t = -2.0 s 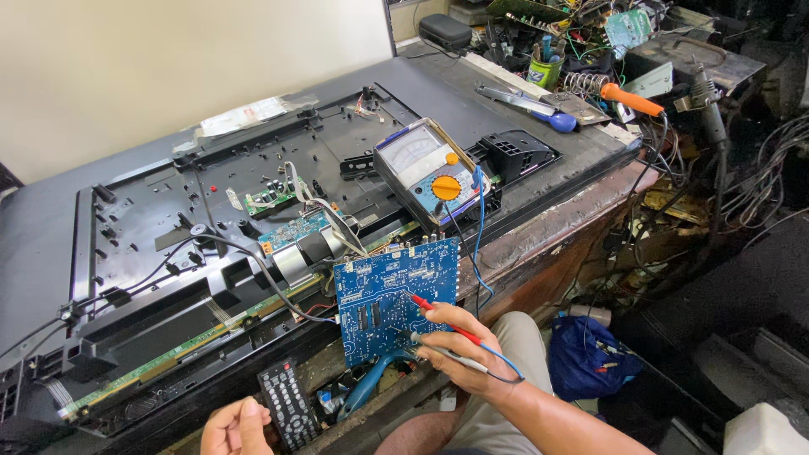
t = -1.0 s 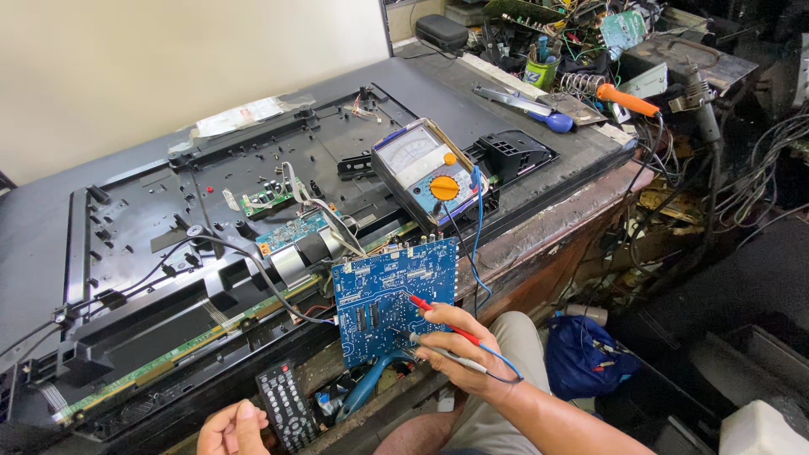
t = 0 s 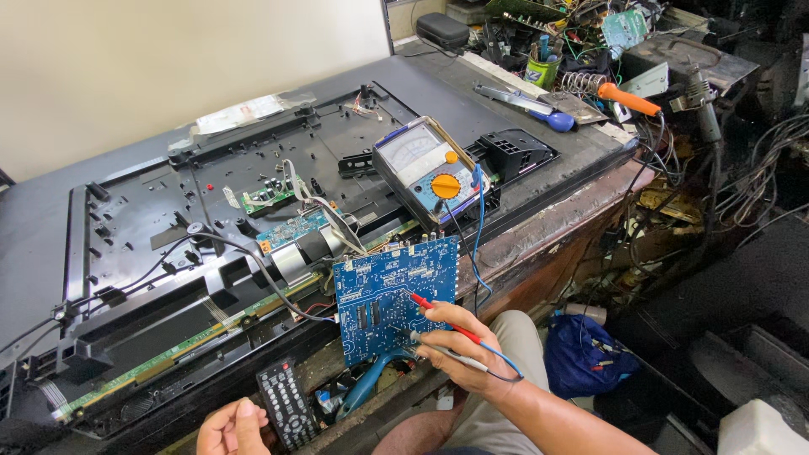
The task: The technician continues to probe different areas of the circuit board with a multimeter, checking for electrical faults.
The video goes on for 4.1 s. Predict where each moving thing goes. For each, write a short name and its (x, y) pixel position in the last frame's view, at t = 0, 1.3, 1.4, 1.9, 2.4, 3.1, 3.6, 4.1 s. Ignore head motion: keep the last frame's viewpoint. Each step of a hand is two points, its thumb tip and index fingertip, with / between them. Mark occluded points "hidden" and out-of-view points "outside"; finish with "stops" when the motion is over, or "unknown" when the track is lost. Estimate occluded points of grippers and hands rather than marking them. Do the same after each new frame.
red multimeter probe: (446, 318) (446, 319) (446, 319) (444, 319) (497, 365) (519, 337) (531, 321) (501, 360)
light gray multimeter probe: (449, 353) (450, 354) (450, 353) (449, 355) (484, 397) (282, 412) (336, 438) outside
left hand: (246, 401)/(243, 400) (249, 398)/(254, 399) (247, 399)/(247, 399) (377, 385)/(371, 378) (448, 391)/(444, 368) (324, 386)/(325, 375) (366, 417)/(367, 409) outside/(486, 454)
right hand: (427, 356)/(421, 341) (426, 355)/(422, 344) (426, 354)/(423, 342) (425, 358)/(420, 342) (448, 407)/(452, 377) (532, 390)/(479, 378) (538, 327)/(529, 315) (508, 355)/(498, 346)

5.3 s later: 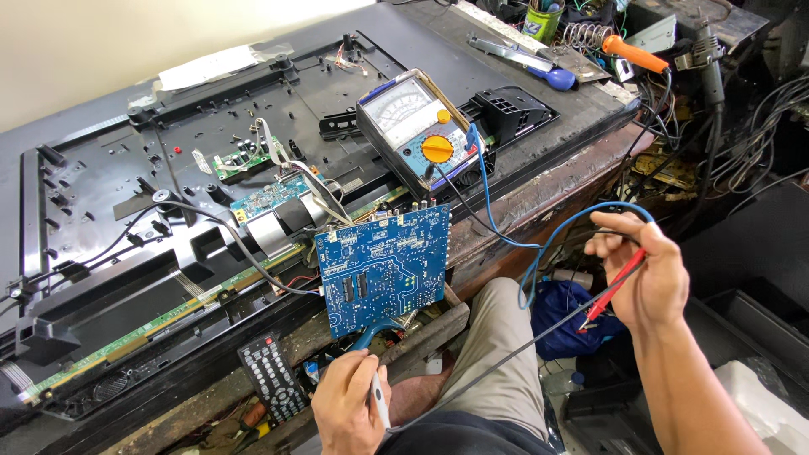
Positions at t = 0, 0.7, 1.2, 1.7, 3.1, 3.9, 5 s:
red multimeter probe: (616, 284) (657, 257) (569, 265) (523, 287) (453, 283) (441, 280) (440, 287)
light gray multimeter probe: (380, 398) (356, 401) (371, 373) stops
left hand: (383, 370)/(375, 358) (369, 365)/(363, 358) (381, 335)/(376, 337) (385, 330)/(381, 338) (382, 329)/(379, 333) stops
right hand: (643, 226)/(600, 218) (734, 219)/(657, 218) (553, 262)/(574, 265) (507, 287)/(505, 279) (444, 285)/(437, 273) (432, 285)/(426, 270) (426, 291)/(422, 276)

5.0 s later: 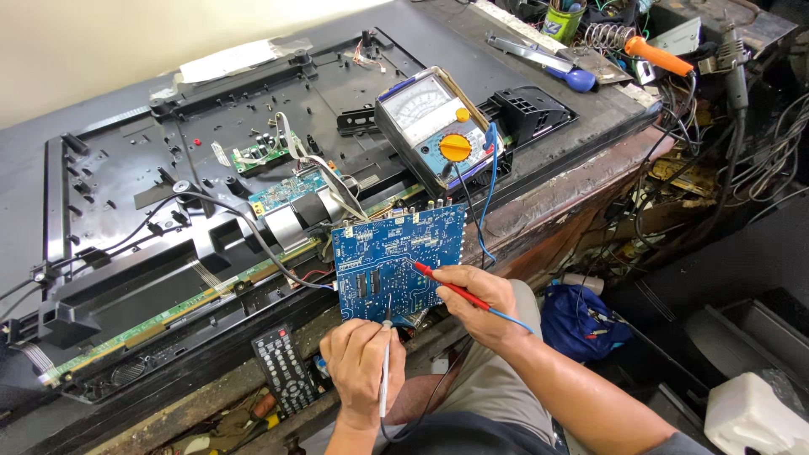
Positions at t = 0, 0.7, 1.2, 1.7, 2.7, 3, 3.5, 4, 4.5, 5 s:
red multimeter probe: (453, 287) (451, 287) (452, 287) (452, 287) (452, 288) (450, 289) (450, 287) (450, 288) (451, 287) (474, 282)
right hand: (439, 290)/(435, 274) (439, 291)/(434, 275) (438, 292)/(434, 275) (439, 292)/(434, 275) (438, 292)/(435, 277) (438, 292)/(434, 276) (439, 293)/(434, 276) (438, 293)/(434, 277) (439, 293)/(435, 277) (456, 286)/(455, 268)

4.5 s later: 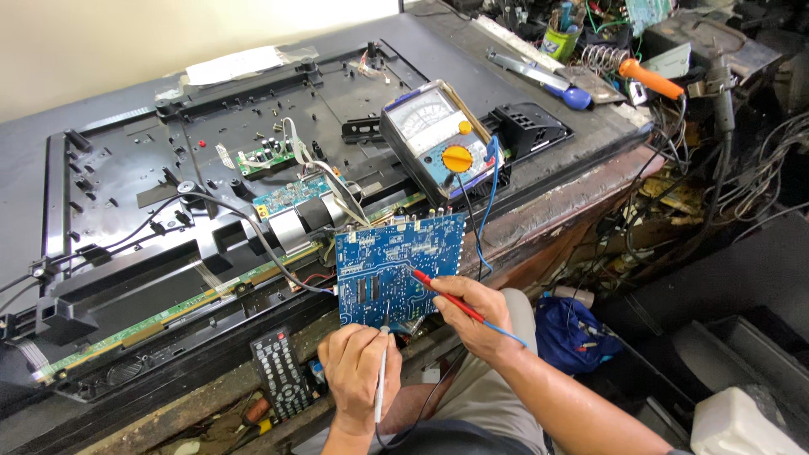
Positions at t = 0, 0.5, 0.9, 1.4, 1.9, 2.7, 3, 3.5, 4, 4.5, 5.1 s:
red multimeter probe: (449, 296) (473, 291) (451, 305) (467, 342) (459, 343) (452, 339) (460, 347) (470, 324) stops
light gray multimeter probe: (380, 373) (382, 373) (381, 373) (387, 385) (398, 393) (399, 386) (399, 394) (386, 389) (383, 367) (387, 374) (385, 346)
left hand: (391, 334)/(387, 338) (391, 336)/(387, 339) (391, 335)/(388, 339) (404, 358)/(401, 352) (422, 360)/(418, 360) (414, 356)/(407, 368) (414, 356)/(409, 369) (400, 350)/(391, 353) (394, 333)/(387, 341) (398, 339)/(392, 344) (398, 325)/(390, 324)
right hand: (437, 302)/(434, 285) (455, 294)/(454, 277) (439, 310)/(434, 295) (440, 343)/(451, 348) (438, 359)/(445, 354) (441, 358)/(443, 344) (436, 365)/(433, 354) (444, 337)/(447, 330) (444, 334)/(446, 328) (446, 332)/(447, 326) (450, 332)/(446, 325)

